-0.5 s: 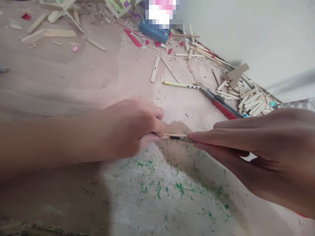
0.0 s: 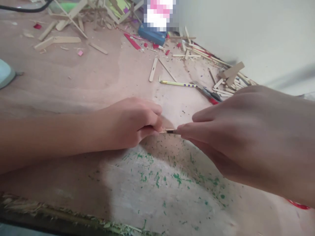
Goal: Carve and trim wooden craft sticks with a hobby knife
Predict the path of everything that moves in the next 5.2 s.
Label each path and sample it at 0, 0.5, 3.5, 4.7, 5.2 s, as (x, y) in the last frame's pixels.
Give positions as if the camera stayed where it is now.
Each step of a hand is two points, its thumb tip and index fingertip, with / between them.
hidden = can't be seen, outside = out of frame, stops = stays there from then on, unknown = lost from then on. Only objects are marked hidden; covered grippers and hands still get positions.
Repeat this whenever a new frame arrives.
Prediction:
hobby knife: (183, 132) (183, 131) (170, 116) hidden hidden
left hand: (154, 125)/(151, 138) (153, 126)/(146, 138) (156, 128)/(157, 136) (155, 126)/(150, 139) (154, 126)/(150, 139)

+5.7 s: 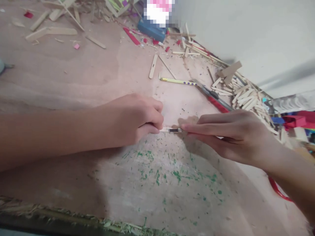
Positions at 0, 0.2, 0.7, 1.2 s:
right hand: (192, 129)/(181, 133) (196, 135)/(181, 133) stops

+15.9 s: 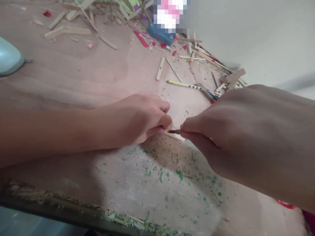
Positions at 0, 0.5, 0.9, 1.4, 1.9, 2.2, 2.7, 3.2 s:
hobby knife: (179, 132) (191, 121) (200, 114) (191, 124) (184, 125) stops
wooden craft stick: (171, 134) (170, 134) (170, 130) (170, 126) (166, 124) (165, 125) stops

